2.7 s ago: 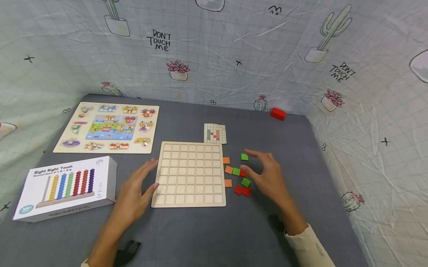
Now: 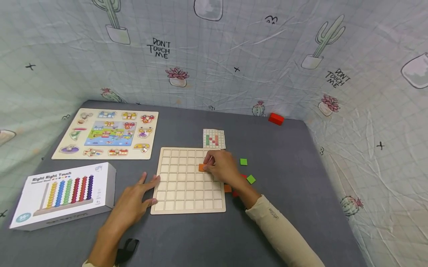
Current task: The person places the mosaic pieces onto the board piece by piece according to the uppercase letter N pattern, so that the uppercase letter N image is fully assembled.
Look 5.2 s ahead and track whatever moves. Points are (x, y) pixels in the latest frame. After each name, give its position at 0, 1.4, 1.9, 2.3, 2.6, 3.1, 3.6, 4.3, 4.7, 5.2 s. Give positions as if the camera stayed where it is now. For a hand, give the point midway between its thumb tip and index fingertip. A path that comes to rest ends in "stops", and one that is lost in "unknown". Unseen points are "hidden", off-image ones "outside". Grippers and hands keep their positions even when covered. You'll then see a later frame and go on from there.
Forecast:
orange square mosaic tile: (228, 175) (228, 175) (228, 175) (227, 176) (227, 176) (220, 173) (210, 176) (199, 176) stops
right hand: (202, 167) (215, 167) (225, 176) (224, 177) (223, 176) (220, 173) (210, 175) (200, 176) (200, 177) (205, 175)

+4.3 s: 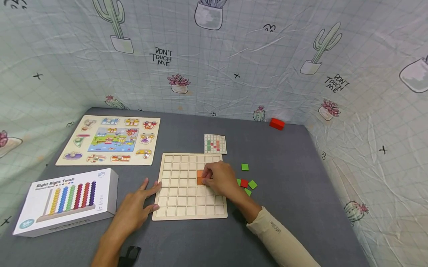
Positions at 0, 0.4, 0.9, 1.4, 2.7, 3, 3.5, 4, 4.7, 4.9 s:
orange square mosaic tile: (229, 194) (229, 194) (229, 194) (229, 194) (227, 191) (219, 188) (207, 189) (200, 190) stops
right hand: (201, 181) (201, 182) (207, 180) (222, 185) (224, 192) (220, 189) (208, 190) (202, 189) (203, 191) (209, 189)

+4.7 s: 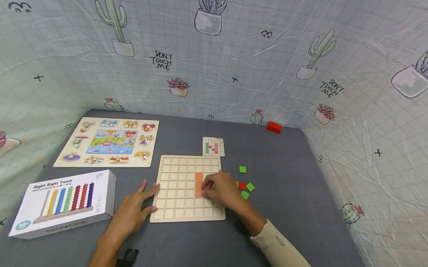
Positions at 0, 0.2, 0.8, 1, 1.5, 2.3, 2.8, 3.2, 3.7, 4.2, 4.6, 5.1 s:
red square mosaic tile: (236, 203) (236, 203) (236, 203) (236, 203) (236, 202) (219, 200) (205, 202) (200, 200) stops
right hand: (202, 193) (207, 191) (228, 195) (232, 200) (234, 203) (221, 201) (206, 203) (201, 199) (200, 203) (208, 198) (225, 191) (240, 185)

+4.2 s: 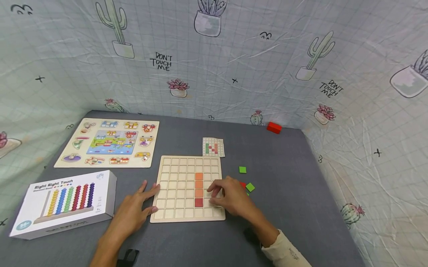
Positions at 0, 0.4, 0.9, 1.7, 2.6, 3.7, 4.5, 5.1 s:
red square mosaic tile: (243, 185) (243, 185) (243, 185) (240, 187) (217, 189) (191, 193) stops
right hand: (208, 198) (225, 191) (240, 185) (237, 189) (218, 190) (193, 193) (189, 194) (201, 191)

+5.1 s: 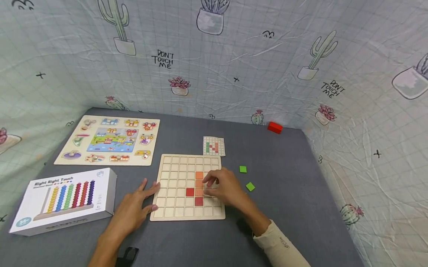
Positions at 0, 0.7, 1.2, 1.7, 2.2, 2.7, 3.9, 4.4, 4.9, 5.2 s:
red square mosaic tile: (246, 206) (246, 206) (245, 206) (239, 205) (223, 196) (206, 189) (181, 184) stops
right hand: (202, 190) (234, 198) (244, 206) (238, 206) (224, 196) (207, 189) (183, 183) (184, 183) (195, 185) (208, 183)

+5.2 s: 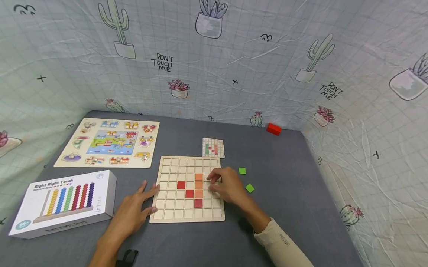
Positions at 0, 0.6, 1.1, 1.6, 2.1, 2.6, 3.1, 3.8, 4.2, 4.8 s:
green square mosaic tile: (233, 185) (233, 185) (231, 185) (219, 182) (203, 179) (186, 177) (177, 177) stops
right hand: (207, 185) (230, 185) (228, 187) (219, 181) (203, 178) (188, 177) (178, 176) (174, 175) (175, 176) (195, 174)

